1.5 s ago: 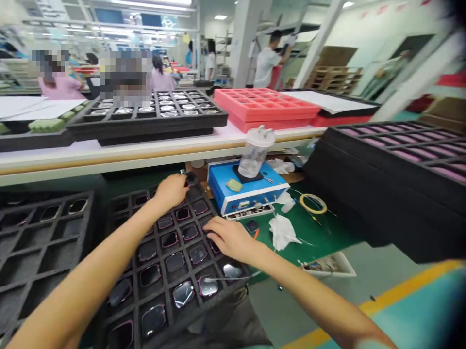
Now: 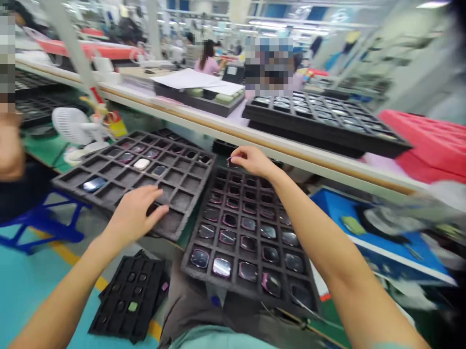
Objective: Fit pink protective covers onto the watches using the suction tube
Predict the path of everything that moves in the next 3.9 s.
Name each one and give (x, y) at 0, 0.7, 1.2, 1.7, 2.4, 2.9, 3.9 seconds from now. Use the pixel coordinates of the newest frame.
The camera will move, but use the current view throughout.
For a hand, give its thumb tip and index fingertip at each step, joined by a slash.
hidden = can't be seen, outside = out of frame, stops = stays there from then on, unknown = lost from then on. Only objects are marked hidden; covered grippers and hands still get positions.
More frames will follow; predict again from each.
sparsely filled black foam tray: (138, 179) (170, 149) (170, 147) (154, 182) (149, 188) (127, 194) (222, 223)
left hand: (167, 208)/(166, 194) (135, 174)/(130, 151) (132, 174)/(127, 156) (168, 234)/(173, 220) (129, 221)/(111, 208) (52, 219)/(54, 194) (226, 192)/(225, 189)
right hand: (233, 163)/(232, 163) (283, 186)/(283, 188) (277, 192)/(273, 189) (237, 239)/(233, 229) (223, 162)/(216, 169) (178, 170)/(177, 176) (266, 233)/(262, 229)

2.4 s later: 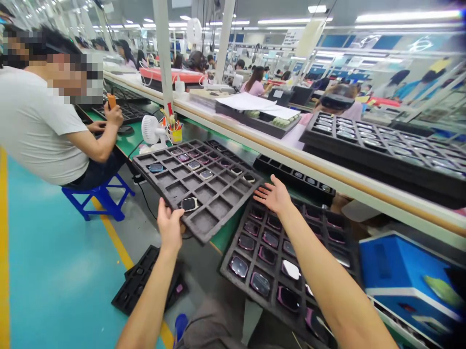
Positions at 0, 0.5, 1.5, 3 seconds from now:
sparsely filled black foam tray: (198, 184) (181, 185) (259, 234) (261, 230)
left hand: (184, 207)/(170, 193) (138, 190)/(138, 173) (270, 204)/(268, 201) (260, 185)/(262, 187)
right hand: (272, 175)/(261, 181) (228, 173)/(225, 178) (315, 256)/(306, 253) (322, 261)/(314, 255)

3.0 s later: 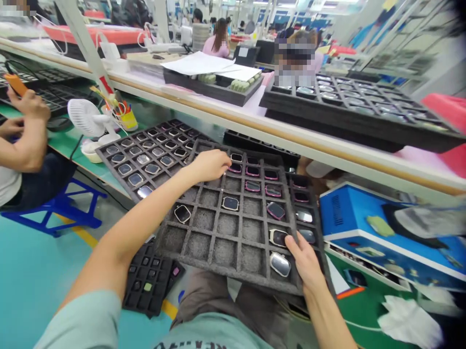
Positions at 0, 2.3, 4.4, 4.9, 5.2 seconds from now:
sparsely filled black foam tray: (232, 213) (250, 217) (247, 225) (243, 219) (242, 215)
silver-edged smartwatch: (182, 213) (205, 213) (148, 188) stops
pink-covered smartwatch: hidden hidden hidden (217, 151) (234, 152)
left hand: (222, 169)/(225, 170) (201, 216)/(211, 217) (179, 119)/(173, 117) (222, 155)/(223, 152) (234, 146)/(236, 147)
right hand: (284, 233)/(279, 225) (323, 254)/(314, 239) (307, 244)/(303, 238) (302, 241)/(299, 232) (301, 239)/(297, 227)

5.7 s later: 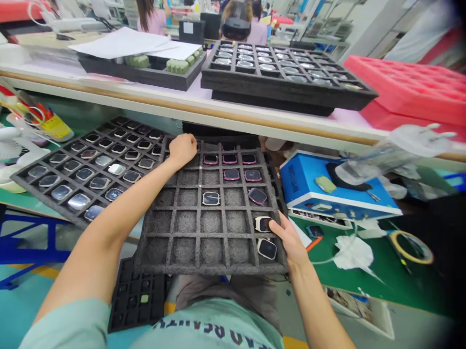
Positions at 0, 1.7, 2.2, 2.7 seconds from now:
left hand: (193, 142)/(195, 144) (107, 137)/(117, 135) (138, 136)/(143, 132) (152, 127)/(139, 126)

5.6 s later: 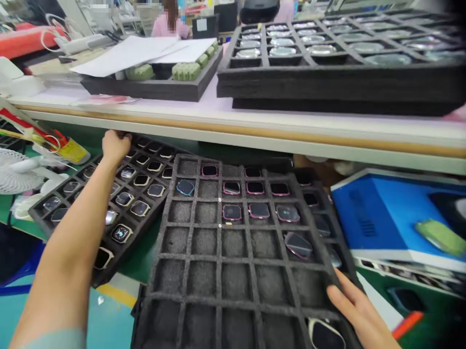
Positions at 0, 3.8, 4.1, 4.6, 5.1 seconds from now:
sparsely filled black foam tray: (237, 254) (213, 169) (169, 172) (136, 183) (143, 187)
black foam tray of silver watches: (116, 199) (95, 208) (77, 242) (105, 264) (132, 257)
left hand: (132, 136)/(130, 135) (45, 217)/(53, 224) (75, 253)/(73, 264) (79, 254)/(87, 254) (111, 265)/(109, 259)
right hand: (323, 276)/(311, 260) (248, 233)/(232, 215) (186, 224)/(175, 218) (124, 226)/(136, 225) (155, 200)/(157, 207)

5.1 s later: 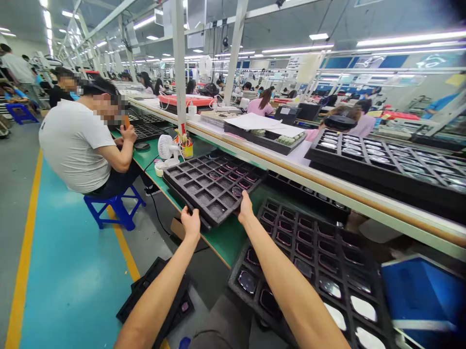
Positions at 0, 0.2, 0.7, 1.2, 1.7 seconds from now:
black foam tray of pink-covered watches: (309, 276) (309, 276) (309, 276) (309, 276) (333, 265)
left hand: (197, 207)/(195, 205) (202, 216)/(194, 210) (194, 212)/(186, 208) (234, 277)/(229, 264) (246, 256)/(241, 264)
right hand: (242, 187)/(237, 192) (243, 191)/(238, 196) (245, 202)/(244, 203) outside outside

